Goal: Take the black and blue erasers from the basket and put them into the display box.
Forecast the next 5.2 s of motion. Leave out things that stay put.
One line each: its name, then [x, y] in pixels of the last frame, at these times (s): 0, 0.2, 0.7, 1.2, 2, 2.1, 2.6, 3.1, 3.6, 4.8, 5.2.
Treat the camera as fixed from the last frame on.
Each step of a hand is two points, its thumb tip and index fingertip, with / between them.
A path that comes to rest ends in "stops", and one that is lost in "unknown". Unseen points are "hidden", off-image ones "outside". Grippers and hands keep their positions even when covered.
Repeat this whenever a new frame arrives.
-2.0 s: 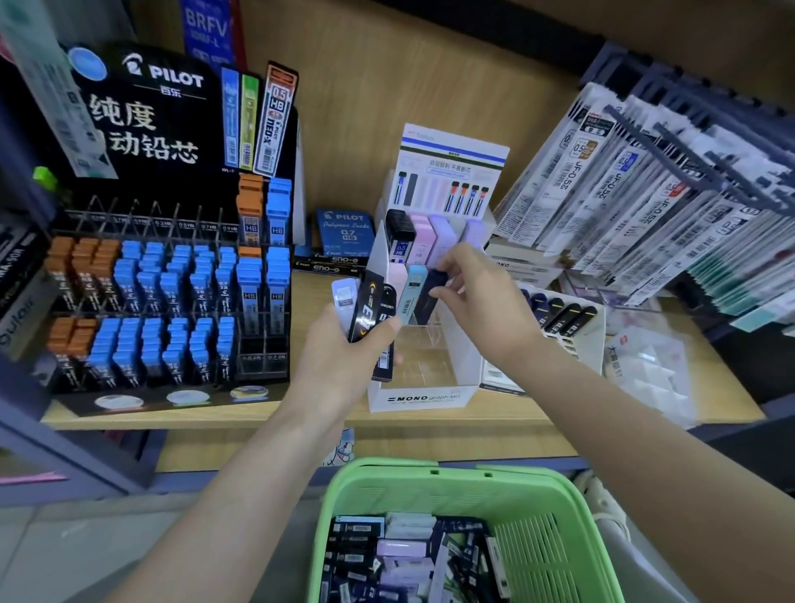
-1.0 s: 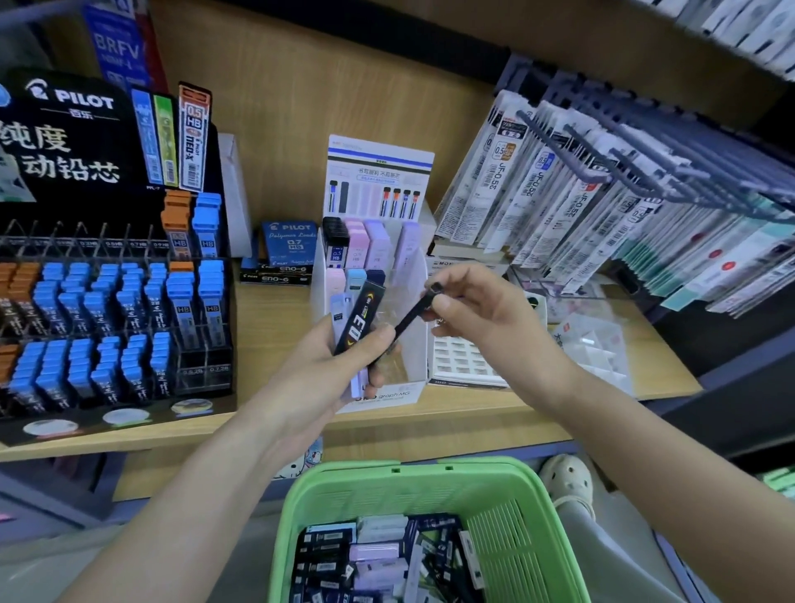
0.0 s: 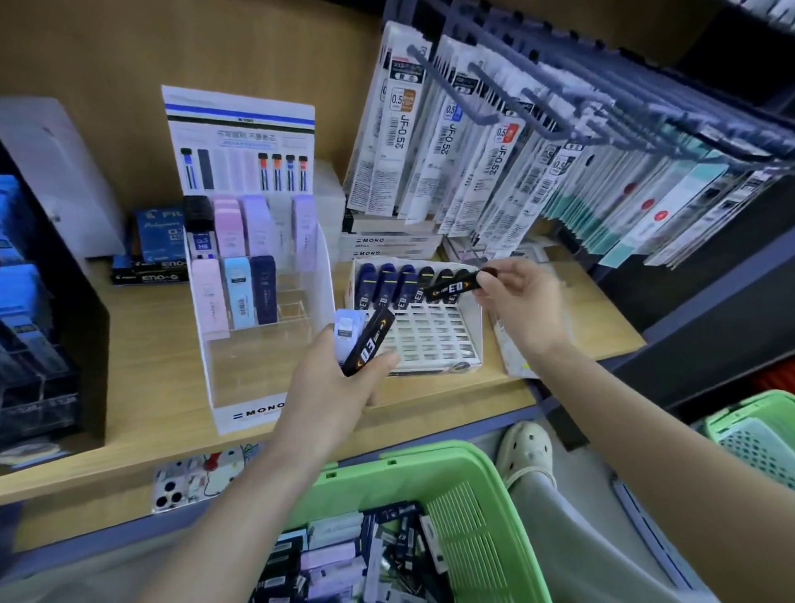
black lead case: [457, 285] [438, 289] [429, 291] stops
black lead case: [369, 341] [372, 341] [378, 339] [376, 338] [376, 369] [379, 382] [437, 326] [447, 291] stops
light blue lead case: [348, 337] [353, 337] [358, 335] [355, 335] [326, 347] [326, 348] [333, 348] [343, 333] [353, 334] [358, 352] [366, 347]
left hand: [393, 347]/[375, 344] [397, 346]/[377, 350] [399, 344]/[381, 349] [397, 341]/[384, 345] [373, 353]/[362, 360] [376, 358]/[363, 362] [377, 364]/[368, 353] [373, 331]/[374, 336] [380, 330]/[385, 336] [374, 347]/[374, 335] [379, 348]/[397, 341]
right hand: [483, 275]/[482, 271] [454, 278]/[454, 273] [436, 282]/[431, 275] [433, 282]/[430, 270] [392, 393]/[402, 385] [377, 412]/[388, 391] [434, 304]/[431, 283] [455, 286]/[455, 278] [453, 277]/[448, 265] [449, 283]/[442, 271] [396, 335]/[393, 329]

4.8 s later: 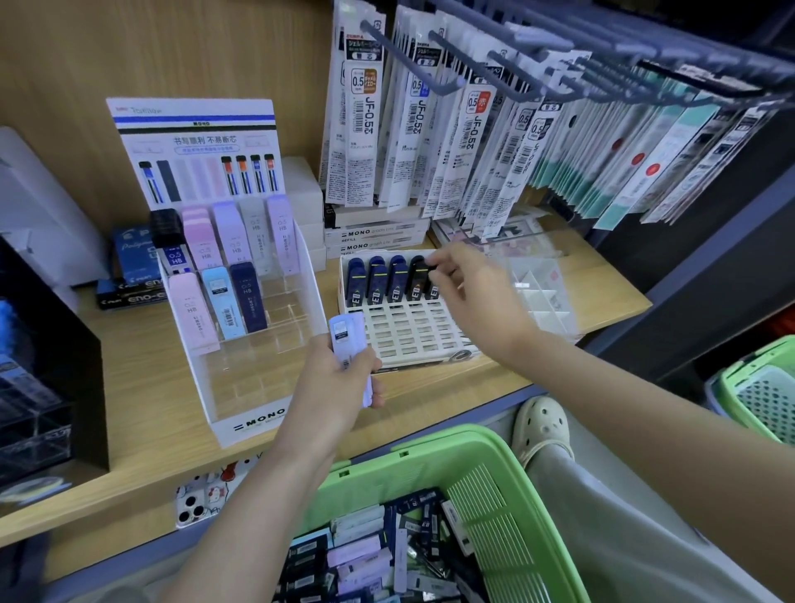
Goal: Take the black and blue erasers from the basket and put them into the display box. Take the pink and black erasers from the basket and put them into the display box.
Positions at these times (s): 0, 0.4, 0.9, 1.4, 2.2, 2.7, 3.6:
lavender lead case: hidden [377, 367] [336, 365] [293, 391] [268, 211] [269, 232] [240, 235]
light blue lead case: [350, 349] [358, 344] [298, 356] [262, 341] [177, 346] [186, 354] [240, 357]
left hand: [367, 343]/[365, 331] [370, 343]/[388, 334] [322, 324]/[338, 330] [307, 345]/[301, 339] [197, 339]/[213, 357] [185, 342]/[213, 346] [241, 354]/[244, 346]
right hand: [437, 268]/[429, 257] [387, 328]/[382, 322] [366, 371]/[348, 365] [301, 400]/[300, 335] [289, 200]/[291, 183] [288, 217]/[282, 200] [262, 340]/[253, 322]

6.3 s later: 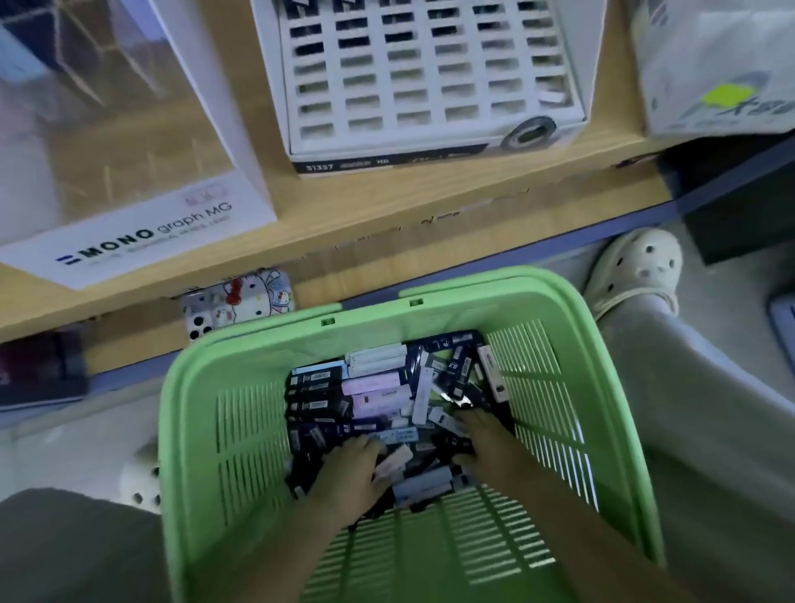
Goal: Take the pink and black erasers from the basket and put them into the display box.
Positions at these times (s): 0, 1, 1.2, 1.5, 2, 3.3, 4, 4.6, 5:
light blue lead case: [422, 485] [422, 485] [422, 485] [422, 485] [404, 477] [369, 511] hidden outside outside
black lead case: hidden hidden hidden hidden hidden [304, 516] hidden outside hidden
pink lead case: [393, 463] [358, 413] [344, 433] [349, 439] [348, 448] [248, 475] hidden hidden hidden
lavender lead case: hidden [357, 421] [339, 441] [343, 449] [343, 457] [236, 489] hidden outside outside
left hand: [395, 464]/[391, 440] [367, 383]/[370, 386] [349, 403]/[355, 392] [358, 412]/[361, 399] [358, 417]/[360, 407] [293, 454]/[327, 455] unknown
right hand: [454, 450]/[452, 406] [393, 426]/[391, 427] [429, 466]/[422, 446] [424, 496]/[426, 463] [422, 472]/[418, 467] [362, 524]/[373, 598] unknown

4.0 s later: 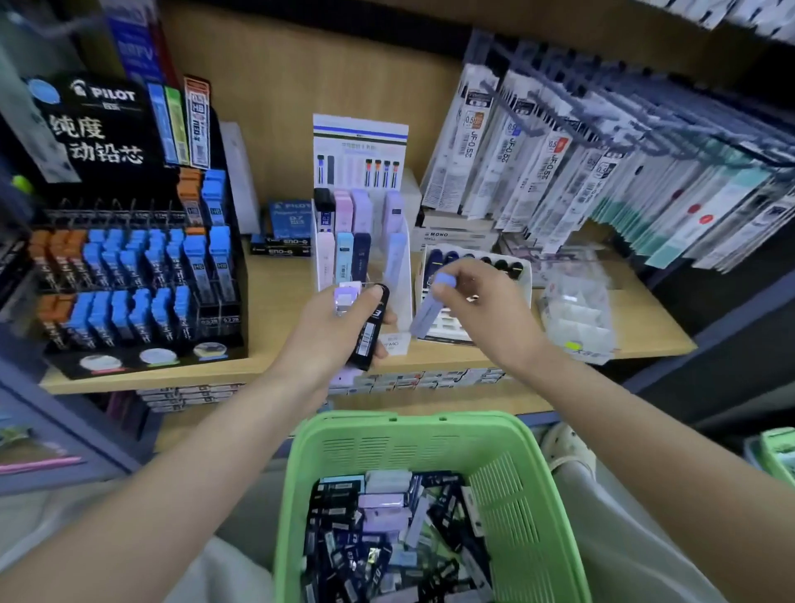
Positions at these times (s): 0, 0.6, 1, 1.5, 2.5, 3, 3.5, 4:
light blue lead case: [432, 306] [396, 262] stops
black lead case: [369, 328] [357, 307] [347, 299] [371, 288] [509, 298] [521, 283] [514, 281] [513, 281]
pink lead case: [350, 295] [333, 274] [322, 267] hidden hidden hidden hidden [456, 344]
lavender lead case: [344, 326] [331, 303] [320, 296] [335, 318] [442, 340] stops
left hand: [379, 286]/[386, 295] [357, 265]/[364, 272] [347, 257]/[354, 265] [365, 255]/[382, 280] [472, 313]/[463, 323] [465, 310]/[462, 319] [465, 312]/[465, 322] [460, 306]/[462, 310]
right hand: [434, 283]/[434, 289] [401, 245]/[396, 241] [404, 244]/[399, 229] [380, 264]/[372, 267] [533, 288]/[533, 279] [536, 271]/[533, 265] [527, 272]/[519, 265] [524, 270]/[521, 255]

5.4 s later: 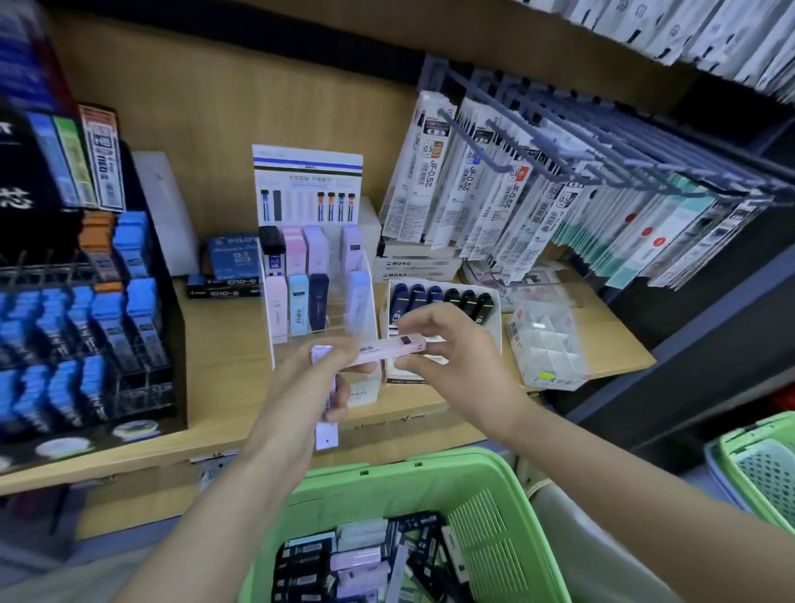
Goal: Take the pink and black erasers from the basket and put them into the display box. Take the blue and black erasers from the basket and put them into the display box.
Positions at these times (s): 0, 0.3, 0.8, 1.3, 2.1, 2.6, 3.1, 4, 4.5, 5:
pink lead case: [385, 349] [343, 334] [270, 317] [290, 278] [275, 303] [273, 311] stops
lavender lead case: [324, 398] [281, 396] [220, 396] [203, 390] [210, 382] [264, 352] [341, 335] [364, 245] [354, 254] [358, 254]
left hand: [355, 345]/[360, 345] [314, 344]/[323, 345] [238, 323]/[259, 337] [205, 342]/[212, 338] [212, 326]/[238, 326] [285, 352]/[272, 314] [322, 345]/[324, 341] [321, 269]/[321, 251] [311, 269]/[315, 249] [322, 261]/[326, 236]
right hand: [394, 358]/[394, 328] [356, 346]/[355, 301] [300, 293]/[289, 301] [312, 255]/[307, 266] [286, 296]/[285, 288] [270, 338]/[267, 329] [375, 328]/[371, 309] [375, 229]/[365, 226] [372, 237]/[348, 235] [374, 275]/[365, 257]

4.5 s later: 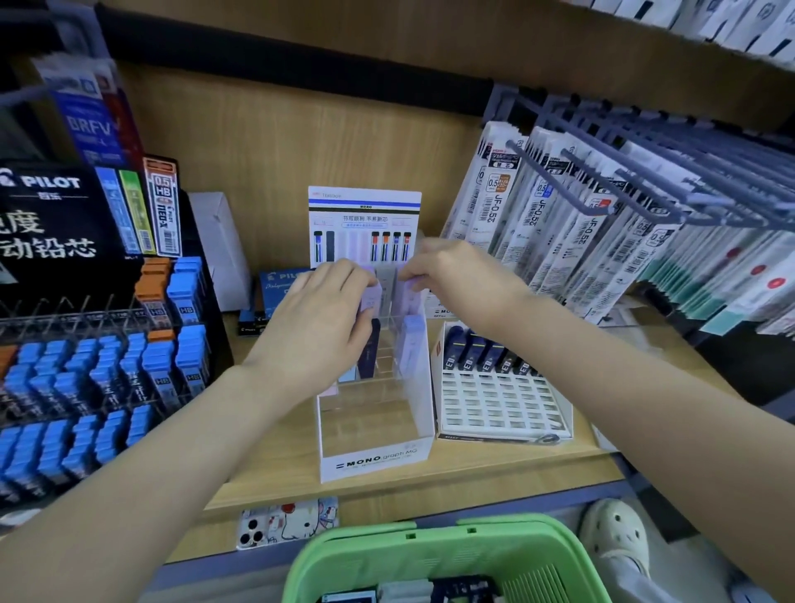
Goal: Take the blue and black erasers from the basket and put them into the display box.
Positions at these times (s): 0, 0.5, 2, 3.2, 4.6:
left hand: [360, 314]/[365, 292] [373, 307]/[378, 278] outside outside outside
right hand: [427, 277]/[400, 275] [427, 318]/[419, 300] outside outside outside

